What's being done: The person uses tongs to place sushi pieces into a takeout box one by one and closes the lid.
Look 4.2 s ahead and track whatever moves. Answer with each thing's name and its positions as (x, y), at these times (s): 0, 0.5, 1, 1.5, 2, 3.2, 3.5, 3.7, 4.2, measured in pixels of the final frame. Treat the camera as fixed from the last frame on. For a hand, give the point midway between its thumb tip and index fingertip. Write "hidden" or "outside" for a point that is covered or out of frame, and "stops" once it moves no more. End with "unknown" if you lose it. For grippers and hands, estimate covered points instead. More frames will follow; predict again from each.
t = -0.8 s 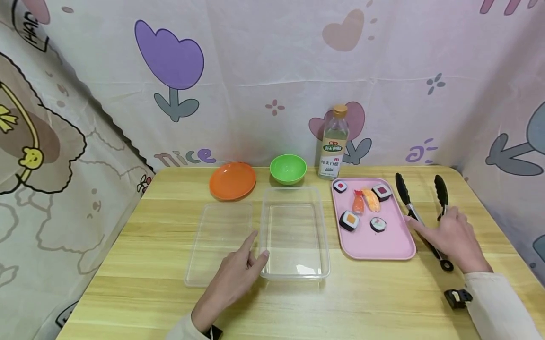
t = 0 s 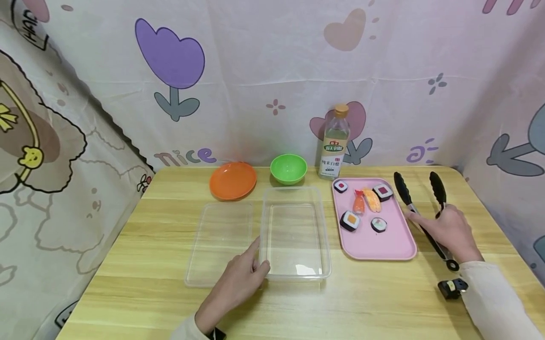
black-tipped metal tongs: (427, 217) (434, 219) (430, 233) (423, 245) (418, 248) (412, 241) (406, 234) (399, 227) (375, 213)
small round sushi roll: (379, 225) (379, 225) (379, 225) (379, 225) (379, 225) (371, 219) (363, 212) (356, 207) (335, 198)
right hand: (420, 221) (433, 217) (429, 235) (421, 247) (415, 249) (410, 244) (403, 236) (395, 229) (373, 217)

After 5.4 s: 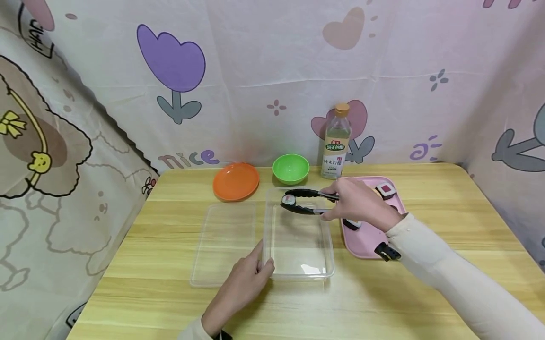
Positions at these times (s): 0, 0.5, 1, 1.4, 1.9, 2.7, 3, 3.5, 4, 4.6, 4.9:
black-tipped metal tongs: (324, 203) (311, 205) (306, 208) (307, 209) (306, 209) (323, 199) (344, 196) (377, 206) (390, 226) (393, 233) (393, 236)
small round sushi roll: (289, 200) (280, 206) (280, 212) stops
right hand: (318, 208) (304, 209) (302, 215) (302, 219) (305, 219) (321, 204) (340, 199) (377, 211) (388, 229) (391, 238) (391, 241)

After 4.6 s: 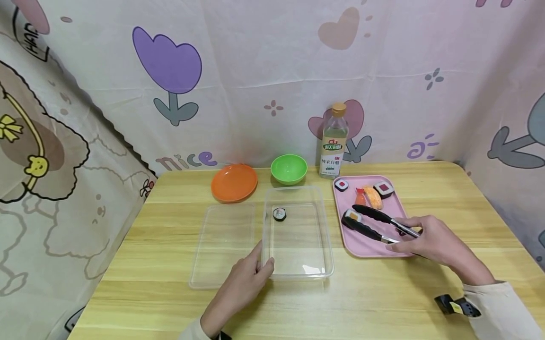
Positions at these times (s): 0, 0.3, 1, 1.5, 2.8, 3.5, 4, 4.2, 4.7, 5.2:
black-tipped metal tongs: (391, 231) (391, 234) (390, 235) (391, 232) (374, 210) (344, 205) (332, 205) (329, 205) (323, 205) (320, 205)
square sushi roll with orange center: (352, 219) (352, 219) (352, 219) (352, 216) (332, 195) (306, 198) (299, 204) (297, 205) (295, 208) (295, 209)
right hand: (389, 236) (389, 240) (389, 241) (389, 237) (373, 215) (343, 212) (331, 212) (328, 211) (323, 214) (322, 215)

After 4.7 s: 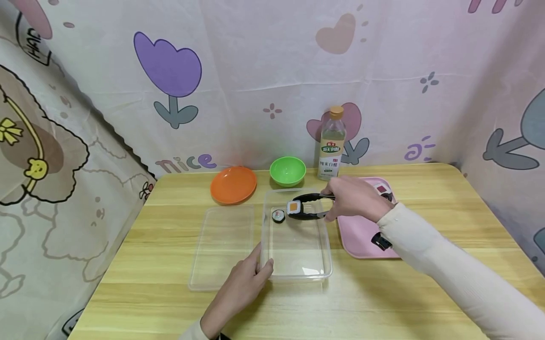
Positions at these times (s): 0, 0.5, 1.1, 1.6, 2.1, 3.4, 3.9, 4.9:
black-tipped metal tongs: (322, 206) (319, 206) (319, 204) (322, 200) (344, 197) (409, 206) (412, 207) (413, 209)
right hand: (322, 215) (320, 216) (319, 215) (320, 205) (343, 201) (408, 207) (413, 207) (414, 209)

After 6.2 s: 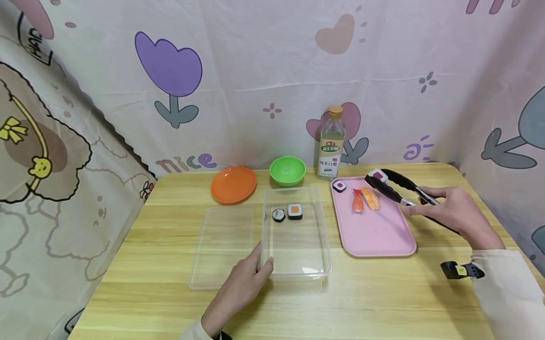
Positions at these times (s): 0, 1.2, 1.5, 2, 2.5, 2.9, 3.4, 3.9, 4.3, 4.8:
black-tipped metal tongs: (412, 196) (369, 200) (355, 202) (330, 211) (316, 217) (311, 220) (307, 223) (305, 222) (308, 220) (331, 212)
square sushi roll with dark red center: (377, 178) (330, 183) (314, 189) (291, 203) (280, 215) (279, 221) (277, 227) stops
right hand: (410, 198) (368, 206) (351, 209) (328, 215) (315, 222) (309, 226) (303, 227) (302, 225) (305, 224) (329, 217)

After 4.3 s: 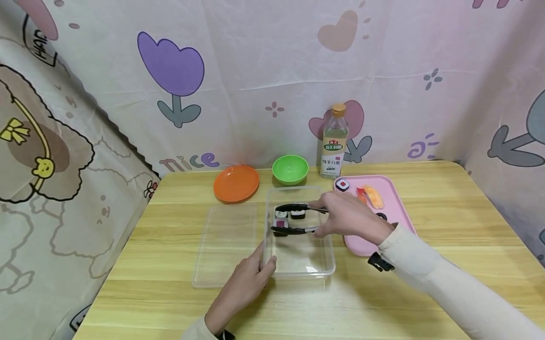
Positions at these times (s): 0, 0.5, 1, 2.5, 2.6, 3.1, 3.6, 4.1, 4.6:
black-tipped metal tongs: (311, 219) (333, 211) (366, 207) (407, 211) (407, 211) (405, 212) (407, 210) (407, 204) (396, 202)
orange salmon nigiri: (374, 196) (374, 196) (374, 196) (374, 196) (374, 196) (371, 194) (372, 191) (370, 182) (356, 179)
right hand: (308, 224) (331, 217) (364, 213) (406, 213) (406, 213) (402, 216) (404, 213) (406, 207) (395, 204)

